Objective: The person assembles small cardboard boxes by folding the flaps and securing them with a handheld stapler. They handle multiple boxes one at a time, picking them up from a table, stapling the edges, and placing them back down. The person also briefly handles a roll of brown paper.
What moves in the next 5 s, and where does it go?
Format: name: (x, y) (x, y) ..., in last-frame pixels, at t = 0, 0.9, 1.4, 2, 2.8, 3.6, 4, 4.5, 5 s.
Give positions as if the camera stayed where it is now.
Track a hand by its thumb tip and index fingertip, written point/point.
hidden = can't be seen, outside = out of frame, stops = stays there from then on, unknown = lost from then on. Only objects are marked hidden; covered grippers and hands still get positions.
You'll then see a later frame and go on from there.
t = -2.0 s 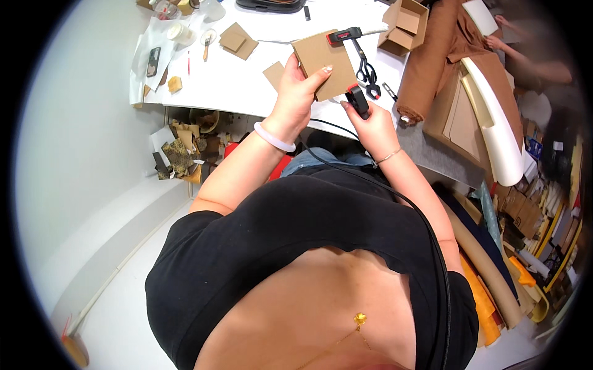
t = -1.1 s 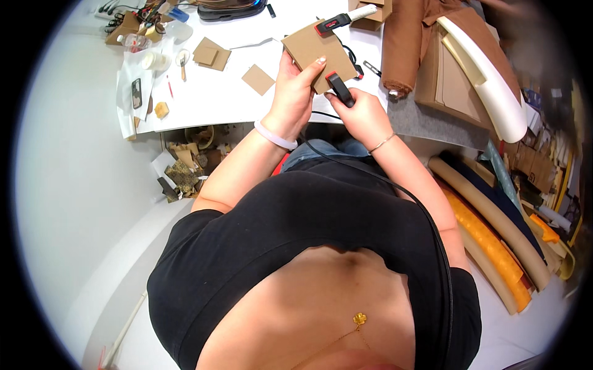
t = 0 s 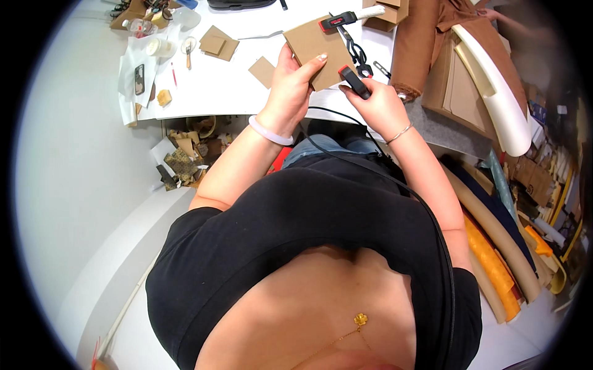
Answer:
small brown cardboard box: (318, 52) (321, 35) (332, 37) (312, 93) (276, 76) (356, 49) (373, 61) (358, 53) (358, 53)
black spring clamp with white handle: (347, 18) (326, 1) (341, 4) (286, 77) (245, 73) (321, 16) (341, 25) (319, 25) (320, 24)
black spring clamp with red tips: (355, 82) (358, 53) (376, 63) (348, 76) (302, 50) (408, 39) (425, 57) (408, 37) (408, 38)
black spring clamp with white handle: (365, 71) (365, 71) (365, 71) (365, 71) (364, 74) (392, 89) (396, 94) (392, 80) (389, 78)
left hand: (324, 57)/(311, 38) (324, 34)/(308, 23) (339, 40)/(323, 30) (302, 95)/(305, 95) (270, 86)/(273, 83) (340, 50)/(342, 47) (361, 62)/(361, 60) (348, 58)/(348, 53) (347, 57)/(347, 54)
right hand: (344, 91)/(358, 98) (374, 64)/(368, 63) (359, 56)/(350, 54) (340, 87)/(339, 86) (366, 86)/(377, 71) (374, 94)/(381, 107) (377, 97)/(382, 110) (372, 85)/(376, 100) (372, 83)/(377, 95)

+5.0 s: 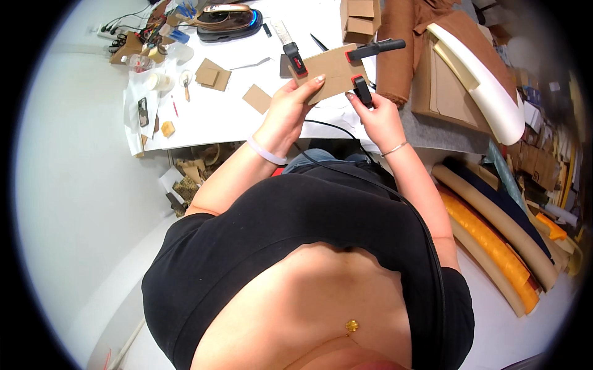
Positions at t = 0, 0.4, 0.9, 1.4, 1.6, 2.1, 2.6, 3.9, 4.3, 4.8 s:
small brown cardboard box: (330, 72) (336, 74) (404, 118) (489, 211) (500, 217) (533, 190) (536, 155) (534, 55) (513, 33) (496, 31)
black spring clamp with white handle: (292, 52) (297, 53) (386, 86) (500, 188) (514, 201) (542, 177) (537, 137) hidden hidden hidden
black spring clamp with red tips: (374, 49) (379, 55) (442, 123) (500, 227) (508, 236) (538, 206) (546, 159) (530, 45) (507, 26) (490, 26)
black spring clamp with white handle: (362, 91) (366, 95) (422, 157) (487, 239) (496, 242) (529, 209) (543, 173) (544, 57) (519, 28) (501, 25)
left hand: (319, 78)/(322, 75) (324, 81)/(326, 76) (397, 121)/(398, 118) (491, 208)/(485, 202) (501, 199)/(492, 193) (534, 165)/(531, 164) (539, 134)/(534, 141) (534, 57)/(531, 55) (514, 37)/(511, 36) (498, 36)/(494, 35)
right hand: (350, 98)/(357, 108) (352, 108)/(359, 111) (426, 136)/(421, 128) (487, 222)/(485, 221) (502, 233)/(499, 230) (535, 205)/(532, 202) (543, 163)/(540, 161) (537, 54)/(533, 52) (516, 33)/(512, 31) (499, 28)/(495, 28)

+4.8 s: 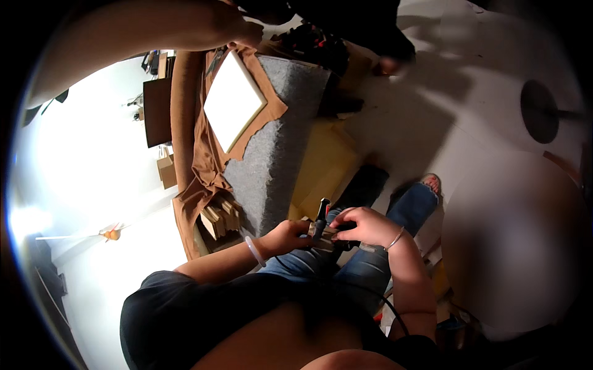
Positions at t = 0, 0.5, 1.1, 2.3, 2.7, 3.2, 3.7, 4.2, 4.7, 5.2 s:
small brown cardboard box: (322, 235) (320, 233) (293, 184) (293, 169) (227, 222) (248, 351) (243, 351) (225, 330) (219, 316) (222, 277)
black spring clamp with white handle: hidden hidden (312, 176) (305, 180) (243, 257) (264, 365) (254, 363) (235, 341) (228, 326) (230, 286)
black spring clamp with red tips: (321, 217) (320, 218) (275, 162) (289, 150) (211, 230) (245, 357) (237, 351) (218, 327) (210, 309) (216, 282)
black spring clamp with white handle: (350, 240) (347, 238) (318, 185) (319, 153) (208, 193) (231, 341) (229, 341) (213, 322) (208, 307) (213, 269)
black spring clamp with red tips: hidden hidden hidden (393, 120) (368, 164) (232, 319) (239, 337) (227, 325) (222, 317) (221, 264)
left hand: (313, 244)/(316, 236) (310, 242)/(315, 234) (283, 187)/(286, 182) (284, 176)/(288, 174) (221, 235)/(232, 223) (247, 356)/(251, 348) (241, 354)/(244, 349) (222, 333)/(228, 328) (216, 318)/(222, 313) (220, 280)/(223, 276)
right hand: (338, 238)/(335, 228) (339, 229)/(333, 224) (371, 88)/(372, 89) (402, 121)/(403, 125) (382, 181)/(385, 177) (220, 320)/(236, 329) (239, 347)/(243, 341) (227, 333)/(225, 324) (216, 324)/(218, 311) (212, 298)/(214, 292)

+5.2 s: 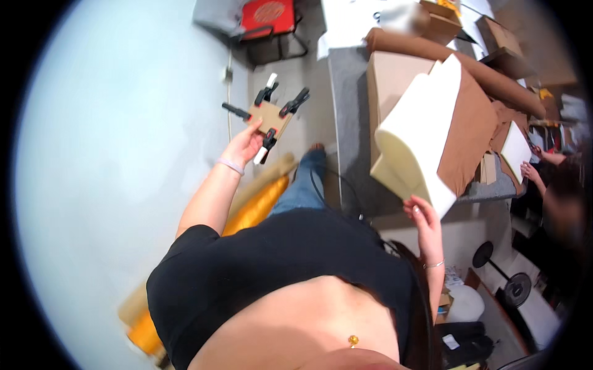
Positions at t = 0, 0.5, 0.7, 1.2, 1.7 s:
small brown cardboard box: (269, 118) (290, 61) (300, 60) (323, 34) (346, 38)
black spring clamp with white handle: (266, 145) (284, 82) (293, 82) (309, 48) (329, 40)
black spring clamp with red tips: (236, 111) (264, 46) (273, 45) (308, 18) (349, 21)
black spring clamp with white handle: (266, 92) (298, 39) (306, 37) (336, 22) (362, 37)
black spring clamp with red tips: (295, 103) (318, 58) (329, 56) (347, 42) (356, 56)
left hand: (260, 119)/(265, 117) (284, 60)/(286, 62) (292, 59)/(294, 60) (321, 32)/(320, 34) (343, 35)/(340, 34)
right hand: (415, 207)/(412, 196) (439, 240)/(528, 160) unknown

